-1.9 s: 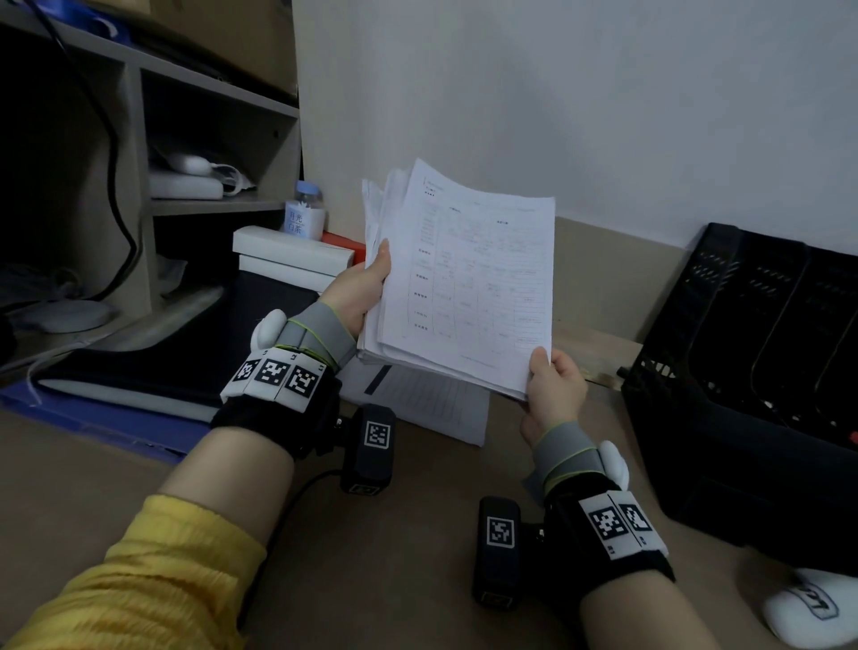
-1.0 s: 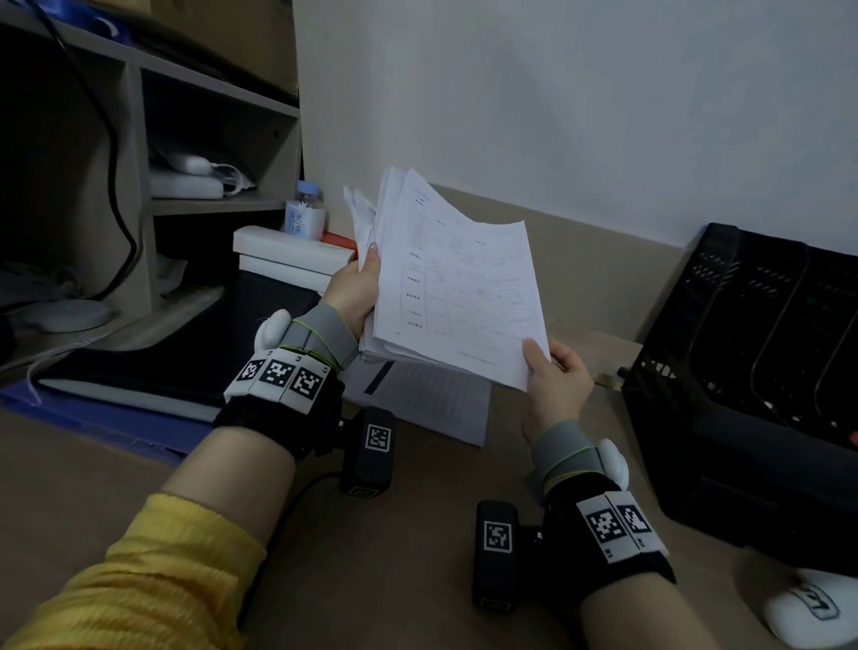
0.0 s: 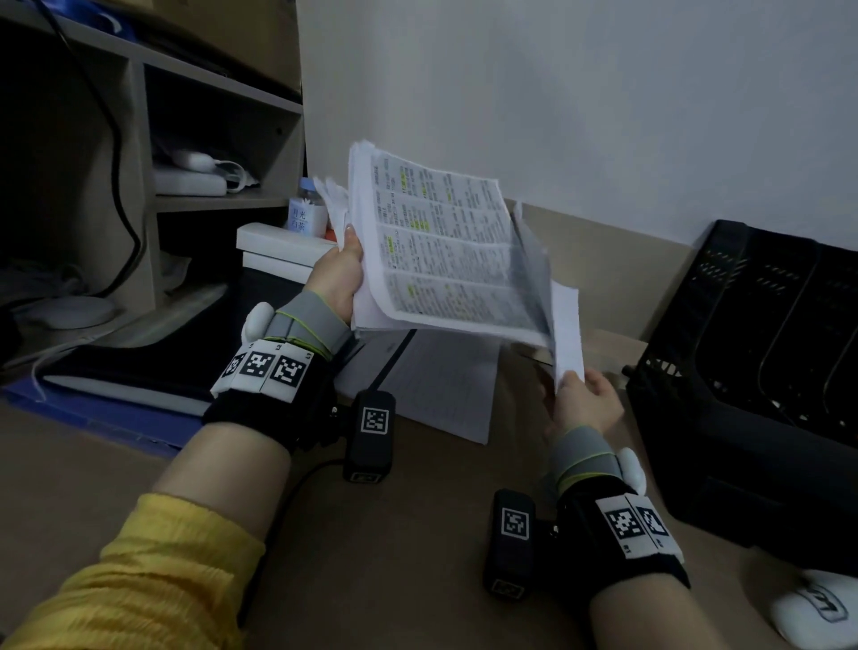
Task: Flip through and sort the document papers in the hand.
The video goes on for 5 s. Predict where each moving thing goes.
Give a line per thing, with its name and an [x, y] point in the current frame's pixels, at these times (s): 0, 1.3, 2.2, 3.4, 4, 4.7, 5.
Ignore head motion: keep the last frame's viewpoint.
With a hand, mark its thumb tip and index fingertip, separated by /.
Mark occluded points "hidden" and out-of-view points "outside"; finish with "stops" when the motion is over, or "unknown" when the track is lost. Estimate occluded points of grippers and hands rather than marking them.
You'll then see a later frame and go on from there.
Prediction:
stack of document papers: [442, 244] [460, 230] [460, 241] [442, 268] [454, 296] [452, 297] [425, 304]
sheet with printed table: [547, 298] [425, 369] [425, 371] [437, 401] stops
yellow-highlighted notes in columns: [449, 244] [466, 228] [467, 238] [450, 270] [467, 294] [498, 289] [511, 297]
left hand: [354, 222]/[374, 249] [369, 216]/[380, 242] [371, 219]/[400, 250] [362, 230]/[376, 259] [393, 249]/[401, 275] [395, 245]/[406, 270] [397, 245]/[405, 267]
right hand: [568, 374]/[576, 363] [476, 410]/[480, 392] [470, 404]/[466, 391] [559, 368]/[546, 361] [521, 367]/[524, 361] [536, 368]/[537, 369] [542, 369]/[544, 361]

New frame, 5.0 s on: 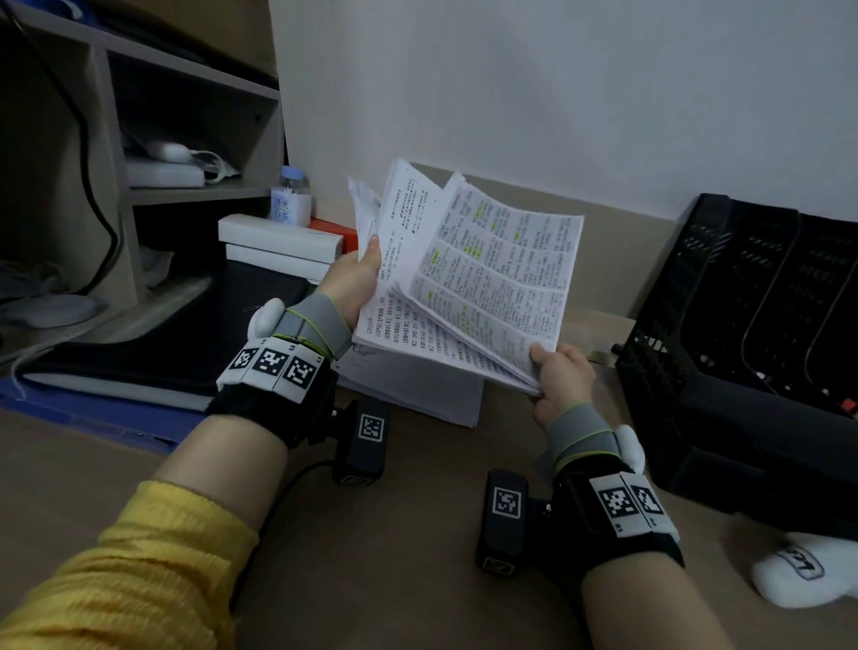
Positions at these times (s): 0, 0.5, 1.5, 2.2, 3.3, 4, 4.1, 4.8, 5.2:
stack of document papers: [409, 288] [419, 274] [448, 255] [452, 278] [459, 295] [442, 272] [441, 263] [447, 265] [443, 253]
yellow-highlighted notes in columns: [493, 277] [526, 291] [537, 386] [559, 397] [537, 412] [537, 412] [537, 412] [537, 412] hidden
sheet of dense black text: [409, 275] [417, 269] [457, 259] [462, 282] [476, 300] [576, 338] [590, 363] [566, 394] [558, 389]
left hand: [377, 230]/[387, 252] [382, 233]/[389, 258] [371, 220]/[379, 254] [384, 239]/[385, 265] [395, 245]/[393, 272] [378, 230]/[379, 257] [369, 232]/[374, 256] [368, 230]/[371, 253] [363, 222]/[369, 249]
right hand: [528, 349]/[530, 342] [554, 384]/[549, 372] [555, 391]/[562, 373] [536, 411]/[535, 393] [536, 335]/[542, 349] [614, 391]/[600, 391] [615, 396]/[600, 387] [595, 422]/[611, 380] [511, 429]/[541, 398]

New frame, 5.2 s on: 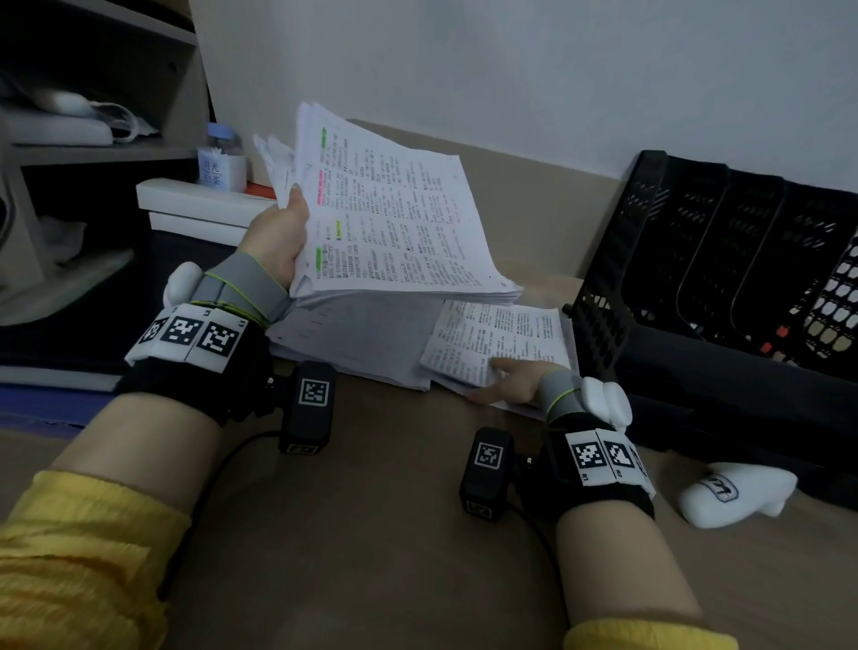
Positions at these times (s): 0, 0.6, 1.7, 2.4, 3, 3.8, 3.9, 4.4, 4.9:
stack of document papers: [389, 214] [395, 238] [403, 238] [387, 267] [378, 285] [378, 295] [377, 300] [377, 302] [364, 284]
sheet of dense black text: [496, 343] [471, 356] stops
green and pink highlighted notes: [393, 217] [399, 238] [451, 229] [454, 230] [452, 240] [448, 229] [447, 228] [450, 222] [461, 207]
left hand: [298, 182]/[309, 213] [313, 196]/[325, 220] [327, 186]/[340, 212] [347, 190]/[364, 220] [347, 200]/[368, 221] [353, 197]/[378, 216] [355, 199]/[378, 217] [330, 195]/[346, 210] [361, 196]/[363, 204]
right hand: [464, 390]/[494, 358] [523, 316]/[518, 335] [525, 289]/[530, 295] [543, 278]/[533, 279] [529, 285]/[521, 282] [526, 280]/[514, 275] [525, 280]/[513, 275] [525, 281]/[520, 276] [528, 280]/[526, 274]

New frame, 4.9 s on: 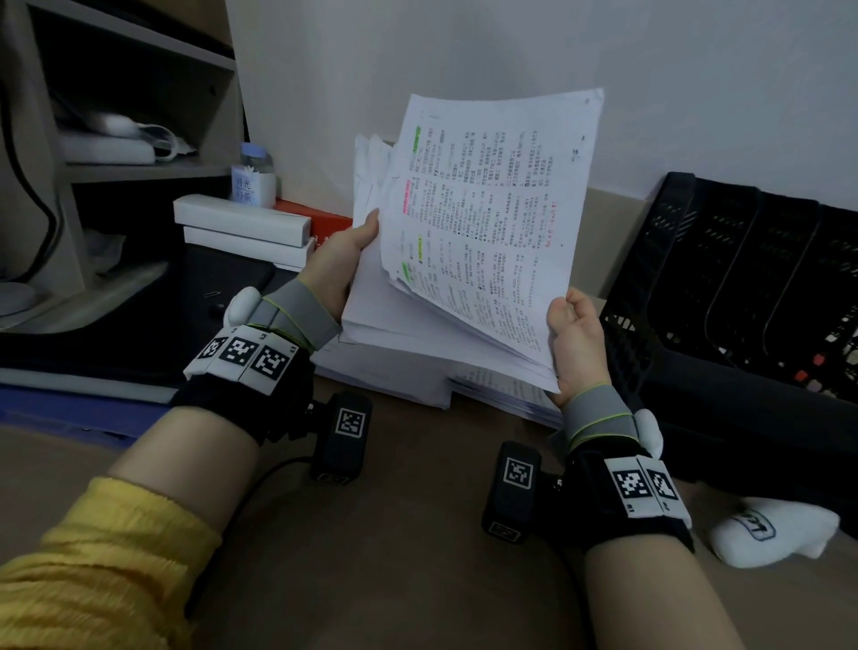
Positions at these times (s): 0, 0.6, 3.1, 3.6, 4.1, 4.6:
stack of document papers: [389, 302] [386, 300] [392, 257] [398, 230] [408, 227] [411, 233]
green and pink highlighted notes: [485, 228] [500, 215] [518, 287] [530, 352] [504, 360] [513, 356]
stapled text document: hidden hidden [396, 257] [401, 230] [411, 229] [415, 235]
left hand: [389, 216]/[390, 224] [399, 235]/[417, 237] [371, 247]/[370, 226] [348, 232]/[351, 217] [355, 231]/[358, 215] [360, 237]/[367, 222]
right hand: [552, 301]/[550, 295] [565, 304]/[563, 299] [550, 343]/[535, 338] [565, 360]/[568, 354] [536, 398]/[545, 349] [516, 366]/[521, 351]

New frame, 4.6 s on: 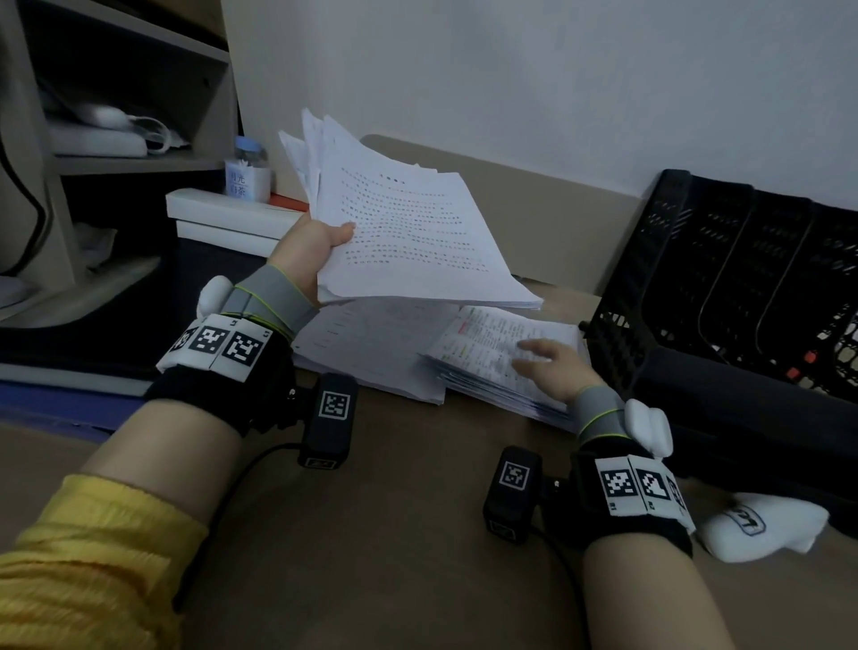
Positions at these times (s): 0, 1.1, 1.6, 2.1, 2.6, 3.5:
stack of document papers: [406, 228] [412, 245] [443, 255] [460, 236] [436, 266] [435, 254]
green and pink highlighted notes: [507, 351] [515, 370] [521, 393] stops
stapled text document: [410, 230] [417, 248] [443, 261] [460, 257] [436, 269] [438, 254]
left hand: [355, 232]/[362, 217] [364, 239]/[362, 219] [391, 244]/[396, 224] [413, 249]/[412, 232] [401, 263]/[403, 255] [399, 253]/[405, 242]
right hand: [510, 362]/[516, 347] [538, 403]/[540, 405] [509, 295]/[502, 299] [503, 284]/[517, 253] [499, 294]/[530, 254] [513, 288]/[523, 266]

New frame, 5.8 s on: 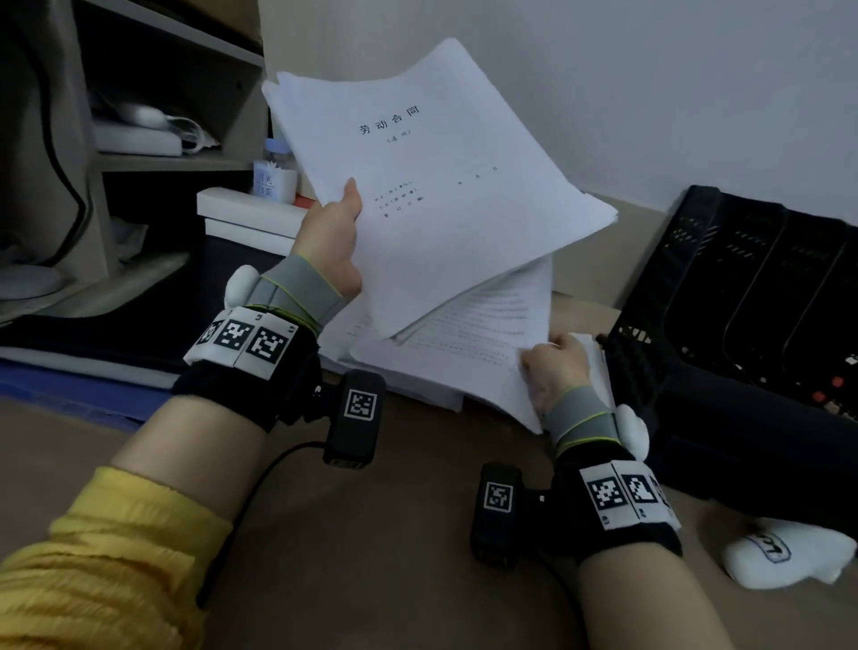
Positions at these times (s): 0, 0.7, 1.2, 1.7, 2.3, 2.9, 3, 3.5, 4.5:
stack of document papers: hidden [432, 202] [434, 206] [433, 204] [432, 210] [431, 215] [429, 218] [430, 264] [457, 270]
stapled text document: [469, 335] [412, 385] [412, 373] [418, 366] [405, 375] [409, 389] [411, 418] stops
right hand: [521, 357]/[521, 335] [456, 378]/[454, 370] [456, 371]/[456, 367] [470, 362]/[468, 359] [464, 368]/[458, 368] [467, 357]/[466, 367] [489, 348]/[484, 353] [520, 311]/[516, 292] [544, 313]/[539, 326]

